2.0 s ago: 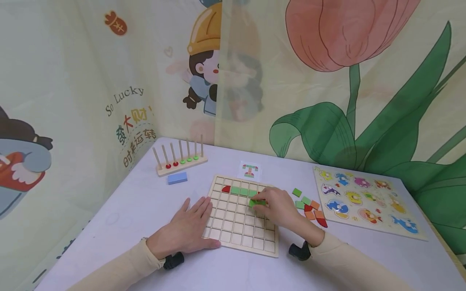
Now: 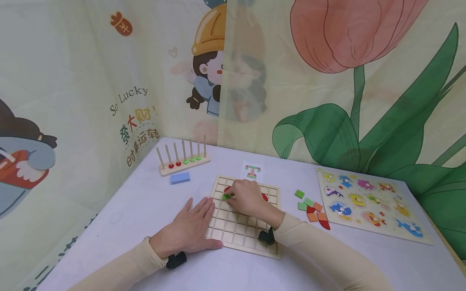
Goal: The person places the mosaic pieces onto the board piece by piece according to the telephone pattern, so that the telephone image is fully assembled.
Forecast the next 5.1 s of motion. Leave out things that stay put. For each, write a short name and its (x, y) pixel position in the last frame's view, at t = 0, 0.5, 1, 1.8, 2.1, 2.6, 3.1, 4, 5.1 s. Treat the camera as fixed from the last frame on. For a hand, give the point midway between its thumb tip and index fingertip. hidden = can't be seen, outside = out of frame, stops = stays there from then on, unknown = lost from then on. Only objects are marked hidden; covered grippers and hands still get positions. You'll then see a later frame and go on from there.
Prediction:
orange square tile: (312, 217) (312, 217) (312, 217) (313, 218) (312, 217) (309, 218) (305, 218) (255, 202) (245, 200)
right hand: (224, 198) (238, 196) (277, 203) (310, 220) (310, 221) (309, 222) (305, 222) (254, 204) (243, 202)

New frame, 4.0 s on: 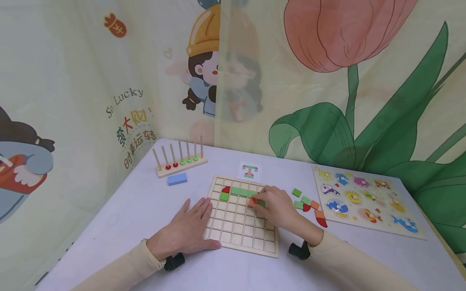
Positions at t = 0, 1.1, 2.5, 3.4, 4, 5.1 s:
orange square tile: (252, 202) (243, 200) stops
orange square tile: (315, 205) (315, 205) (314, 203) (313, 203) (310, 201) (243, 207)
right hand: (251, 204) (241, 202) (312, 207) (311, 205) (308, 202) (239, 210)

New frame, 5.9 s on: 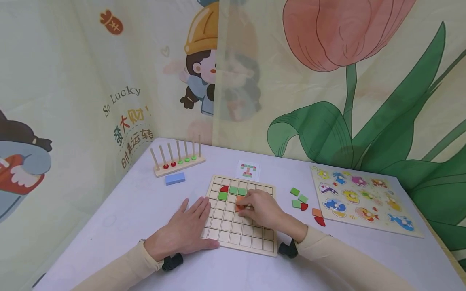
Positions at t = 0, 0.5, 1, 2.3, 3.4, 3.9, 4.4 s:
orange square tile: (317, 213) (317, 213) hidden (315, 210) (256, 213) (239, 216) (238, 216)
right hand: (236, 210) (252, 208) (297, 204) (313, 213) (253, 217) (233, 220) (233, 218)

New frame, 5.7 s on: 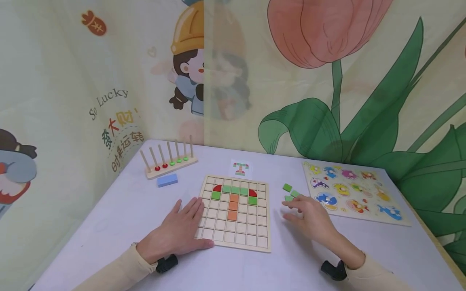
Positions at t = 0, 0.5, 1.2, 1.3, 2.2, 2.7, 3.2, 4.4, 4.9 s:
red quarter-circle tile: hidden (311, 216) (301, 211) (299, 212) (296, 212) (292, 209) (290, 210) (242, 215) (241, 216)
right hand: (283, 211) (314, 219) (299, 216) (296, 216) (295, 219) (290, 213) (287, 213) (237, 218) (236, 219)

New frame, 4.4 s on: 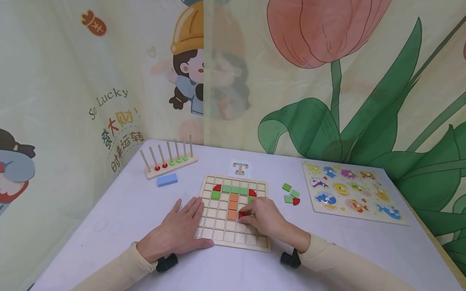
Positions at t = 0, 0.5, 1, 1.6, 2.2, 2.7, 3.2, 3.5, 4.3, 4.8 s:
red quarter-circle tile: (296, 201) (296, 201) (296, 201) (296, 201) (295, 201) (297, 202) (292, 206) (289, 211) (286, 213) (254, 208)
right hand: (236, 218) (236, 218) (239, 215) (285, 202) (295, 204) (295, 205) (289, 210) (286, 214) (284, 216) (252, 210)

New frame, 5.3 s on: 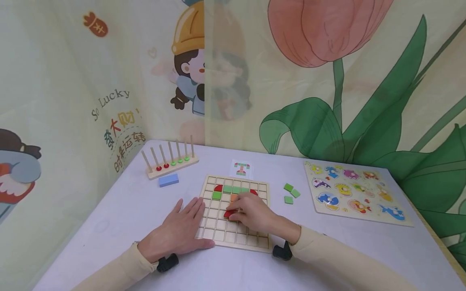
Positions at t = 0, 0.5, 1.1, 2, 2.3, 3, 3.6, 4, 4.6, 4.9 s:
light green square tile: (288, 200) (288, 200) (288, 200) (288, 199) (288, 200) (287, 203) (257, 212) (232, 219) (220, 225) (220, 225)
right hand: (226, 216) (219, 217) (222, 214) (285, 198) (286, 201) (286, 203) (255, 214) (229, 221) (217, 226) (217, 227)

